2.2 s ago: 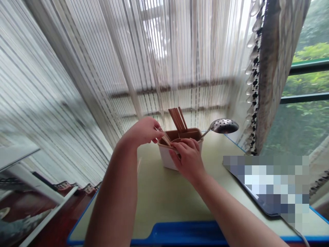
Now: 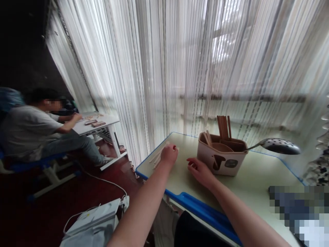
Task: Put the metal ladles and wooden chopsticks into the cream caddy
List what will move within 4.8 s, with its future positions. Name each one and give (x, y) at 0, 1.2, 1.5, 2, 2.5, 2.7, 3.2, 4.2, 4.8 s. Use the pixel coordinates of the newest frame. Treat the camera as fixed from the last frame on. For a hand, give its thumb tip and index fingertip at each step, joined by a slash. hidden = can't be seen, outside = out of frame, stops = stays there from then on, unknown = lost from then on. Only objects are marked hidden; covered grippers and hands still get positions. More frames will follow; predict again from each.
light wooden chopstick: hidden (182, 147) (183, 148) (186, 141) (218, 124) (223, 121) (219, 129) (208, 136) (209, 136)
left hand: (176, 149)/(176, 148) (178, 142)/(179, 140) (180, 142)/(180, 140) (180, 134)/(180, 133) (216, 107)/(214, 108) (222, 105)/(219, 105) (222, 114)/(220, 114) (205, 126)/(202, 128) (207, 130)/(205, 131)
right hand: (190, 166)/(186, 161) (191, 163)/(190, 169) (193, 166)/(191, 171) (201, 157)/(197, 154) (224, 148)/(224, 139) (226, 146)/(225, 138) (220, 146)/(218, 144) (212, 150)/(211, 143) (213, 149)/(212, 144)

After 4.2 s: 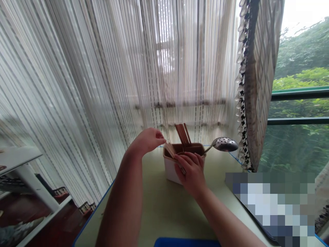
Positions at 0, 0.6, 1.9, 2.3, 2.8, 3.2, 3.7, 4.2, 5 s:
light wooden chopstick: hidden hidden hidden hidden (127, 183) (128, 182) (152, 184) (157, 182) (164, 131)
left hand: (165, 140)/(163, 143) (169, 143)/(167, 144) (167, 143)/(163, 137) (131, 166)/(132, 162) (126, 198)/(125, 196) (123, 199)/(127, 196) (143, 205)/(148, 199) (153, 168)/(149, 160) (161, 104)/(161, 103)
right hand: (178, 165)/(175, 156) (178, 163)/(177, 157) (179, 165)/(176, 158) (157, 192)/(152, 183) (151, 193)/(149, 188) (153, 189)/(151, 187) (154, 180)/(154, 176) (160, 174)/(159, 171) (159, 122)/(161, 123)

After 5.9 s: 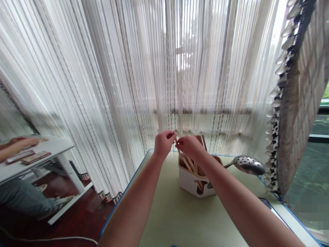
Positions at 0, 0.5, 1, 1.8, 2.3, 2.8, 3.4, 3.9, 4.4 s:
light wooden chopstick: hidden hidden hidden (135, 197) (138, 198) (148, 183) (152, 182) (150, 178) (151, 177)
light wooden chopstick: hidden hidden hidden (140, 193) (148, 187) (158, 184) (157, 188) (155, 187) (154, 188)
left hand: (177, 135)/(176, 134) (178, 141)/(179, 142) (177, 149)/(176, 144) (133, 189)/(133, 182) (137, 197)/(137, 192) (146, 184)/(145, 179) (154, 176)/(154, 176) (152, 171)/(153, 170) (153, 165)/(153, 163)
right hand: (178, 145)/(179, 147) (181, 145)/(181, 146) (180, 142)/(178, 142) (139, 209)/(136, 200) (145, 205)/(146, 202) (161, 199)/(161, 195) (160, 200)/(157, 194) (160, 197)/(157, 193) (160, 194)/(157, 192)

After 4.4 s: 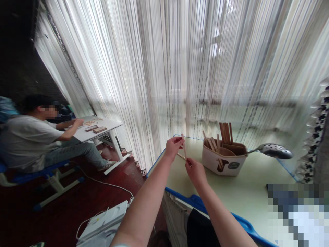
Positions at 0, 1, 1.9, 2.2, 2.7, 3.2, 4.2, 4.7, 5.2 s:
light wooden chopstick: (184, 146) (194, 138) (206, 132) (206, 133) (206, 135) (206, 135) (207, 142) stops
light wooden chopstick: (182, 158) (196, 161) stops
left hand: (184, 140)/(184, 139) (194, 125)/(193, 123) (206, 111)/(204, 110) (204, 113)/(202, 113) (204, 116)/(203, 115) (201, 122)/(200, 122) (204, 134)/(202, 135) (203, 134)/(202, 136) (202, 139)/(199, 137)
right hand: (187, 162)/(184, 161) (196, 148)/(192, 150) (203, 127)/(204, 129) (202, 129)/(203, 131) (202, 130)/(203, 132) (206, 131)/(203, 131) (205, 135)/(201, 134) (203, 136)/(200, 133) (206, 131)/(201, 130)

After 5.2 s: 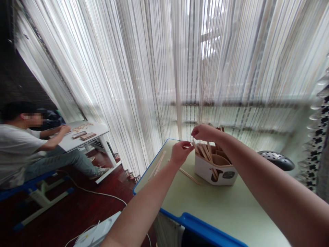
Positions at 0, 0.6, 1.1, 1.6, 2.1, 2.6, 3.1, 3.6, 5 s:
light wooden chopstick: (188, 175) (174, 168) (177, 168) (170, 169) (169, 168) (171, 169) (170, 167) (181, 129) (192, 135)
left hand: (193, 146)/(191, 144) (165, 160)/(165, 157) (167, 165)/(167, 161) (168, 163)/(168, 163) (167, 163)/(166, 163) (166, 163)/(167, 162) (167, 162)/(167, 161) (181, 122)/(180, 121) (190, 124)/(190, 122)
right hand: (197, 137)/(192, 136) (180, 172)/(177, 166) (187, 173)/(183, 174) (179, 173)/(176, 170) (176, 175)/(175, 172) (177, 175)/(175, 172) (178, 175)/(175, 172) (188, 138)/(186, 137) (195, 136)/(194, 139)

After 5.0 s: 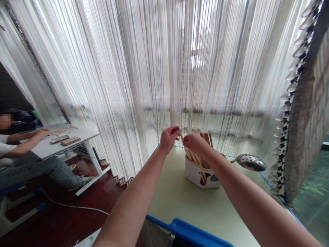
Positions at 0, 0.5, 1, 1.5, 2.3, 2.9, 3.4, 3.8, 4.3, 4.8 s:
light wooden chopstick: (182, 141) (182, 143) (184, 144) (186, 151) (189, 156) (190, 153) hidden hidden hidden hidden
left hand: (180, 130)/(181, 128) (181, 132)/(180, 130) (180, 134)/(179, 131) (181, 140)/(181, 139) (185, 155)/(185, 150) (186, 147)/(188, 146) (183, 154)/(185, 151) (145, 168)/(145, 164) (144, 177)/(145, 176) (143, 177)/(144, 177)
right hand: (185, 141)/(184, 144) (185, 144)/(184, 146) (184, 144)/(185, 147) (184, 145)/(186, 150) (188, 151)/(186, 151) (185, 142)/(185, 143) (184, 145)/(185, 148) (157, 170)/(153, 165) (146, 185)/(147, 181) (147, 187)/(149, 184)

